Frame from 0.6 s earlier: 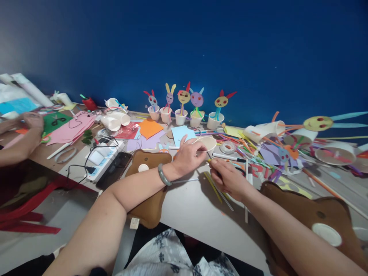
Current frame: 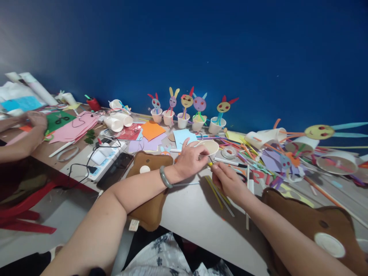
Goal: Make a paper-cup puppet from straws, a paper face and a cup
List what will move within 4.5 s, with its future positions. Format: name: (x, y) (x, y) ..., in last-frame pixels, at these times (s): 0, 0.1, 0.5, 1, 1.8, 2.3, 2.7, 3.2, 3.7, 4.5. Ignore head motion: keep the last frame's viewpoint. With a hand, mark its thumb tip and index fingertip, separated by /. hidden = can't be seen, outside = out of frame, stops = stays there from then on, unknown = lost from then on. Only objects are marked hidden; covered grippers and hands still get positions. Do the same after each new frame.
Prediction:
black-handled scissors: (213, 166) (213, 165) (217, 171) (218, 172) (218, 170) (218, 171) (218, 170) (219, 170) (221, 162) (220, 164)
left hand: (206, 156)/(208, 158) (206, 156)/(208, 158) (206, 156)/(209, 156) (205, 156)/(208, 155) (206, 155)/(207, 155) (206, 155)/(207, 156) (207, 154)/(208, 156) (207, 153)/(207, 154) (207, 150)/(206, 149) (207, 154)/(206, 154)

